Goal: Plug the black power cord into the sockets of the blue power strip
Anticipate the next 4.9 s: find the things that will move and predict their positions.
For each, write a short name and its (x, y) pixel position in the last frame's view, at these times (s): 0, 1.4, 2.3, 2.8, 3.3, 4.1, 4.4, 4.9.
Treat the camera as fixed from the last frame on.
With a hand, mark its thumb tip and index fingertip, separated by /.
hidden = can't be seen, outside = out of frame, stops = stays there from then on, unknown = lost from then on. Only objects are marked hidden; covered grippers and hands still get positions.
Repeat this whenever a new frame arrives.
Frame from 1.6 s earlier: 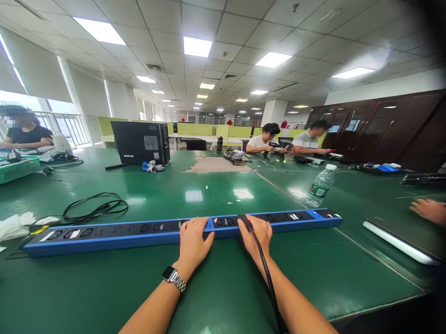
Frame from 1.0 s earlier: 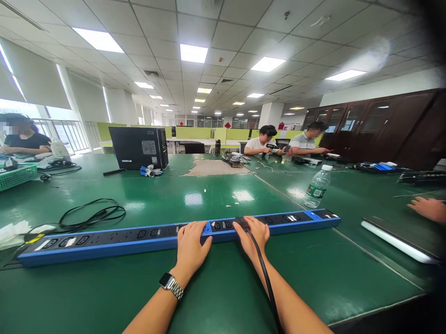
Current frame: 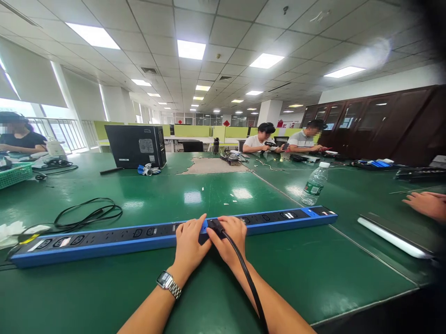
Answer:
black power cord with plug: (216, 227) (198, 224) (197, 224) (196, 225) (196, 226) (196, 225) (189, 225) (200, 225)
left hand: (207, 235)/(207, 217) (201, 223)/(202, 213) (205, 224)/(202, 217) (202, 224)/(200, 220) (203, 226)/(200, 219) (200, 225)/(199, 219) (195, 223)/(193, 220) (202, 224)/(201, 218)
right hand: (212, 227)/(214, 226) (207, 238)/(202, 233) (214, 232)/(211, 237) (217, 230)/(214, 236) (218, 229)/(216, 237) (218, 228)/(227, 243) stops

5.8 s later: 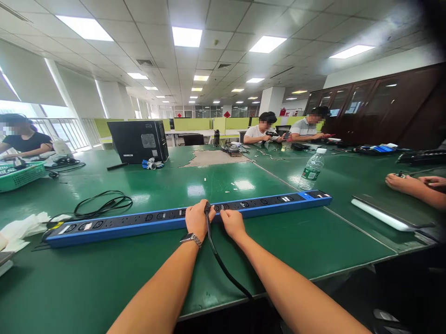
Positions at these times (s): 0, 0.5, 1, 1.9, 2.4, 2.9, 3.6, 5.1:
right hand: (222, 209)/(227, 222) (222, 209)/(226, 222) (223, 209)/(227, 222) (223, 208)/(227, 222) (233, 255)/(242, 257) (233, 255)/(242, 262) (235, 234)/(239, 246) (271, 228)/(277, 239)

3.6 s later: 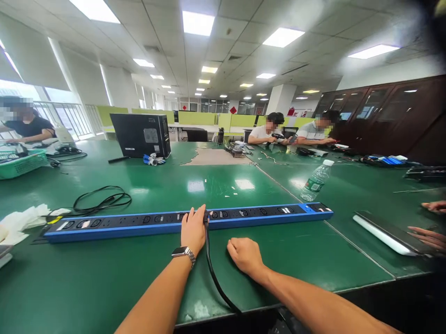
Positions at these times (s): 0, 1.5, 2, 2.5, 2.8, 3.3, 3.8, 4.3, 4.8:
right hand: (231, 243)/(235, 256) (268, 241)/(274, 253) (263, 237)/(266, 242) (247, 224)/(254, 235) (238, 216)/(243, 226) (236, 218)/(240, 228) (230, 218)/(238, 228) stops

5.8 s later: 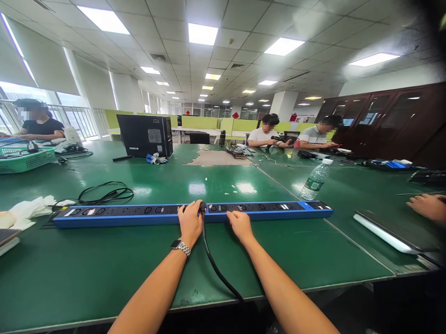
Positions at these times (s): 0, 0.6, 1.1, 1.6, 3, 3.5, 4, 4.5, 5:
black power cord with plug: (203, 208) (169, 202) (173, 206) (171, 207) (167, 209) stops
left hand: (201, 210)/(203, 202) (176, 200)/(172, 195) (178, 205)/(177, 200) (177, 204)/(174, 201) (175, 208)/(172, 202) stops

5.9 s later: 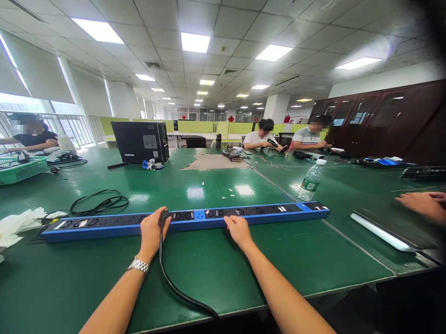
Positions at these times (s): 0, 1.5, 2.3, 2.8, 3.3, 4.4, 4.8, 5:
black power cord with plug: (163, 218) (161, 217) (198, 208) (202, 214) (201, 214) (248, 203) (241, 206) (238, 207)
left hand: (169, 217)/(166, 209) (169, 214)/(165, 208) (202, 208)/(200, 202) (205, 213)/(205, 205) (200, 222)/(197, 209) stops
right hand: (225, 216)/(230, 229) (225, 216)/(231, 229) (225, 216)/(230, 229) (225, 216)/(230, 229) (210, 220)/(212, 217) (251, 202)/(247, 203) (242, 204)/(240, 206) (234, 205)/(233, 208)

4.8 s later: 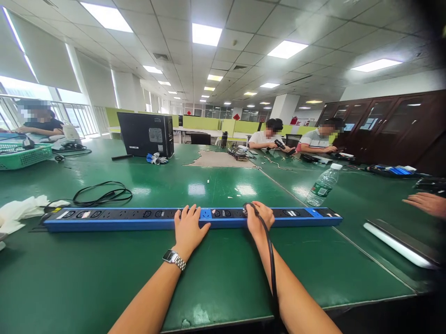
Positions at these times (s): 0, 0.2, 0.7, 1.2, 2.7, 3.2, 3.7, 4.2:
black power cord with plug: (249, 207) (245, 208) (245, 211) (242, 213) (213, 215) (203, 211) (207, 213) (198, 204)
right hand: (250, 206)/(247, 207) (242, 206)/(240, 209) (239, 208)/(240, 212) (237, 210)/(239, 211) (213, 221)/(210, 217) (226, 214)/(219, 215) (222, 216)/(215, 217) (221, 218)/(215, 219)

